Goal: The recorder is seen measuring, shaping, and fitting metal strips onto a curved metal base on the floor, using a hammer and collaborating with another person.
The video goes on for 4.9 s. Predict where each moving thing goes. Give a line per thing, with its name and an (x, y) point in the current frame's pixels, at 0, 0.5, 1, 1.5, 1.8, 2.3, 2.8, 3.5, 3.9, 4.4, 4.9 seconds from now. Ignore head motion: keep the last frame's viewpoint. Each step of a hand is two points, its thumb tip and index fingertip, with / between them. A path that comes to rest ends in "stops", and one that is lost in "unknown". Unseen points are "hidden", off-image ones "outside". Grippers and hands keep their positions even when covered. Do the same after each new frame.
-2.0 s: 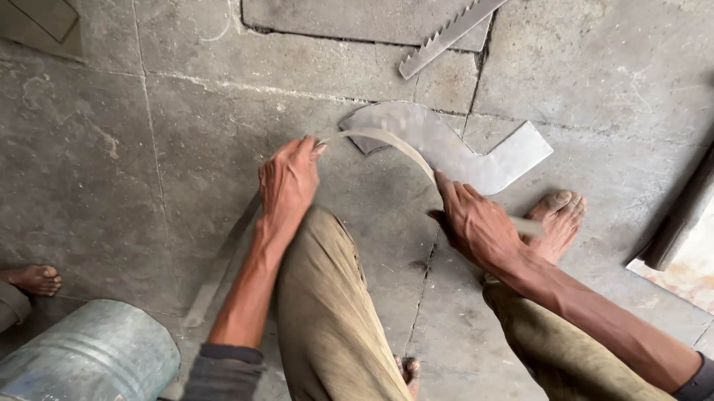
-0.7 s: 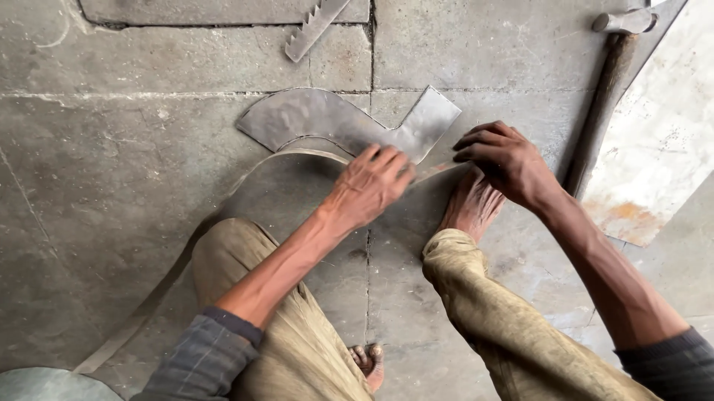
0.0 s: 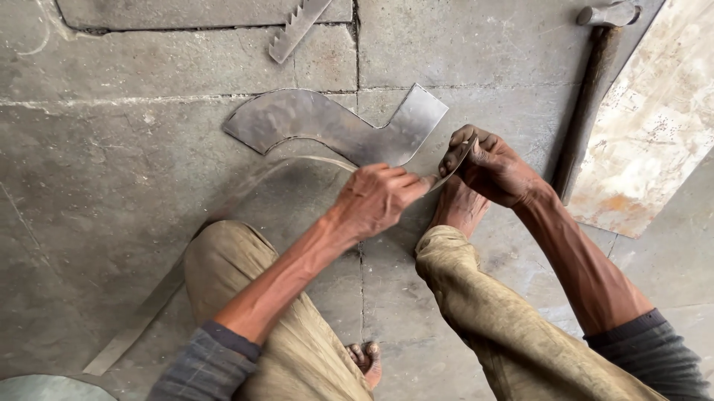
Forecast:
long thin metal strip: (299, 157) (294, 151) (287, 143) (293, 145) (301, 145) (285, 142) (283, 140) (265, 141) (298, 133) (315, 135) (320, 139)
left hand: (418, 182)/(420, 180) (353, 168)/(372, 147) (259, 157)/(253, 152) (285, 153)/(279, 137) (296, 150)/(281, 143) (280, 161)/(262, 144) (274, 152)/(261, 155) (258, 168)/(236, 155) (282, 142)/(276, 116) (290, 130)/(298, 125) (291, 130)/(298, 127)
right hand: (477, 146)/(454, 146) (457, 131)/(450, 117) (455, 162)/(439, 155) (391, 194)/(382, 159) (354, 174)/(354, 167) (333, 177)/(343, 163) (319, 161)/(333, 159) (318, 163)/(338, 152) (328, 171)/(351, 161) (334, 161)/(353, 165) (360, 194)/(355, 160)

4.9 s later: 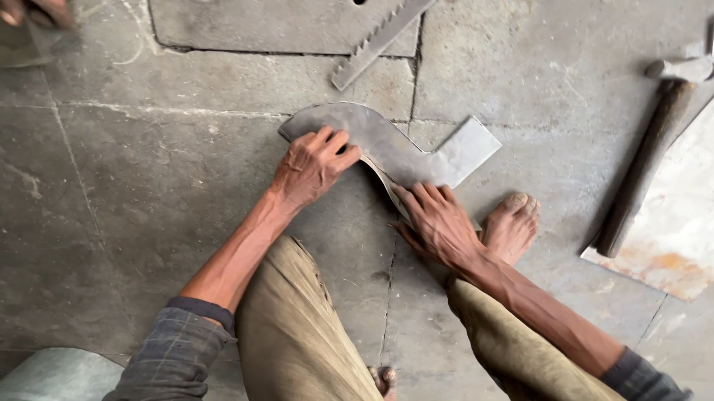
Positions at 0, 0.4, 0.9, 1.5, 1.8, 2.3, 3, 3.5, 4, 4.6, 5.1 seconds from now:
long thin metal strip: (368, 163) (369, 164) (378, 169) (394, 179) (389, 176) (390, 177) (380, 173) (333, 150) (325, 150) (334, 155) (334, 150)
left hand: (342, 151)/(349, 149) (343, 151)/(353, 150) (358, 158)/(364, 146) (375, 161)/(377, 160) (374, 166)/(372, 168) (371, 163)/(377, 165) (367, 157)/(374, 149) (322, 168)/(305, 154) (316, 169)/(300, 151) (370, 193)/(354, 179) (396, 171)/(375, 165)
right hand: (400, 220)/(400, 186) (422, 194)/(394, 171) (440, 207)/(430, 186) (422, 206)/(411, 176) (413, 202)/(392, 174) (445, 202)/(417, 179) (453, 203)/(428, 188) (464, 195)/(444, 173) (460, 192)/(445, 170) (460, 192)/(451, 178) (459, 189)/(449, 177)

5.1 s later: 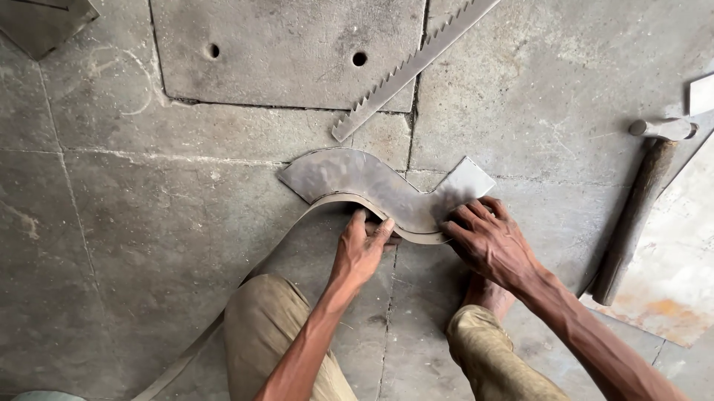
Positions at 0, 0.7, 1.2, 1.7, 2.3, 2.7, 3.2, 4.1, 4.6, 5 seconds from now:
left hand: (393, 220)/(372, 210) (393, 215)/(356, 194) (391, 215)/(357, 192) (389, 215)/(356, 190) (390, 215)/(363, 194) (390, 214)/(365, 197) (390, 215)/(362, 197) (317, 213)/(324, 199) (292, 208)/(307, 194) (299, 203)/(311, 190)
right hand: (454, 240)/(445, 227) (466, 239)/(447, 225) (457, 245)/(451, 227) (458, 247)/(451, 230) (468, 237)/(470, 205) (489, 209)/(507, 184) (487, 210)/(496, 191) (390, 235)/(381, 198) (391, 238)/(365, 212) (409, 246)/(378, 224)

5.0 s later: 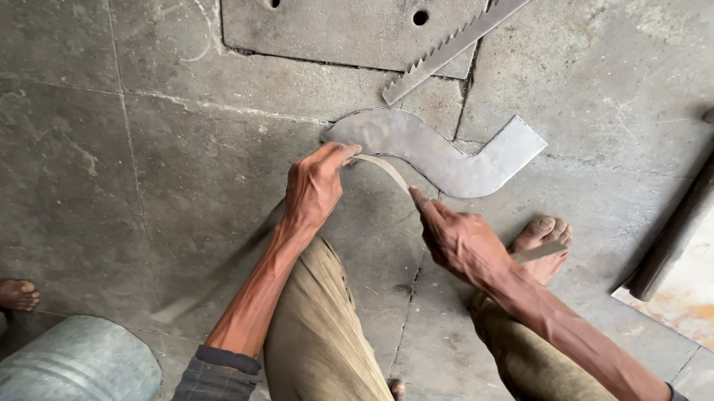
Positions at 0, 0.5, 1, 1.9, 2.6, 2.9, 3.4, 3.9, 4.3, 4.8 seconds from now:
left hand: (341, 162)/(355, 150) (344, 167)/(361, 153) (355, 174)/(345, 172) (330, 171)/(331, 164) (344, 161)/(341, 155) (354, 159)/(344, 150) (367, 154)/(349, 157) (347, 160)/(339, 157) (356, 174)/(344, 166) (401, 158)/(395, 165)
right hand: (447, 216)/(416, 192) (458, 223)/(434, 190) (463, 209)/(449, 187) (459, 223)/(436, 191) (466, 219)/(442, 188) (454, 210)/(441, 179) (447, 204)/(434, 185) (439, 203)/(438, 187) (442, 201)/(442, 198) (432, 198)/(432, 180)

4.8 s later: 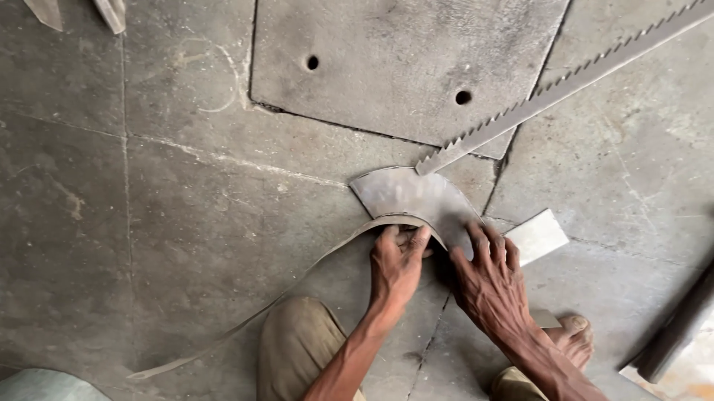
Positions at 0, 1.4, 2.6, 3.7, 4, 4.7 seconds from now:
long thin metal strip: (385, 221) (392, 215) (435, 239) stops
left hand: (427, 229)/(416, 229) (366, 229)/(361, 226) (429, 226)/(424, 224) (424, 226)/(427, 222) stops
right hand: (456, 272)/(458, 254) (451, 243)/(454, 245) (442, 254)/(458, 245) (522, 313)/(498, 288) (528, 313)/(514, 295) (504, 306)/(489, 281)

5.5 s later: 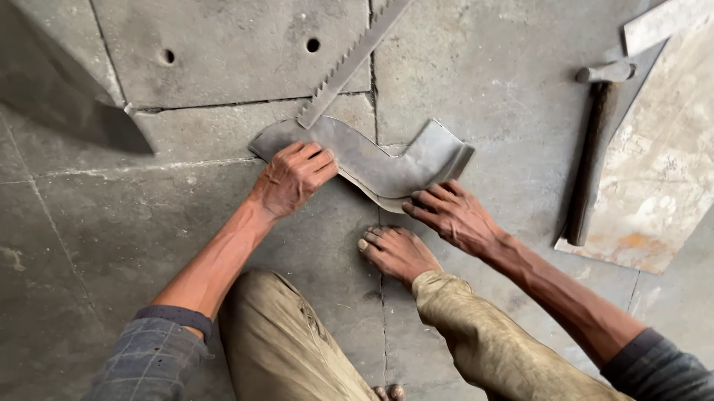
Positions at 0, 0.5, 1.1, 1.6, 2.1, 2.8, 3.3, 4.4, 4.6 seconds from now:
long thin metal strip: (344, 176) (344, 174) (343, 170) (302, 162) (301, 162) (315, 160) (313, 158) (309, 158) (340, 170)
left hand: (324, 170)/(327, 166) (325, 168)/(327, 166) (319, 162)/(328, 160) (367, 176)/(367, 177) (368, 184)/(364, 187) (408, 192)/(401, 190) (383, 196)/(385, 194) (363, 184)/(365, 179) (329, 175)/(334, 152)
right hand: (430, 216)/(407, 204) (398, 217)/(383, 192) (411, 197)/(393, 183) (416, 205)/(405, 187) (430, 200)/(413, 191) (451, 184)/(456, 177) (445, 190)/(425, 183) (426, 199)/(415, 180) (424, 200)/(410, 185)

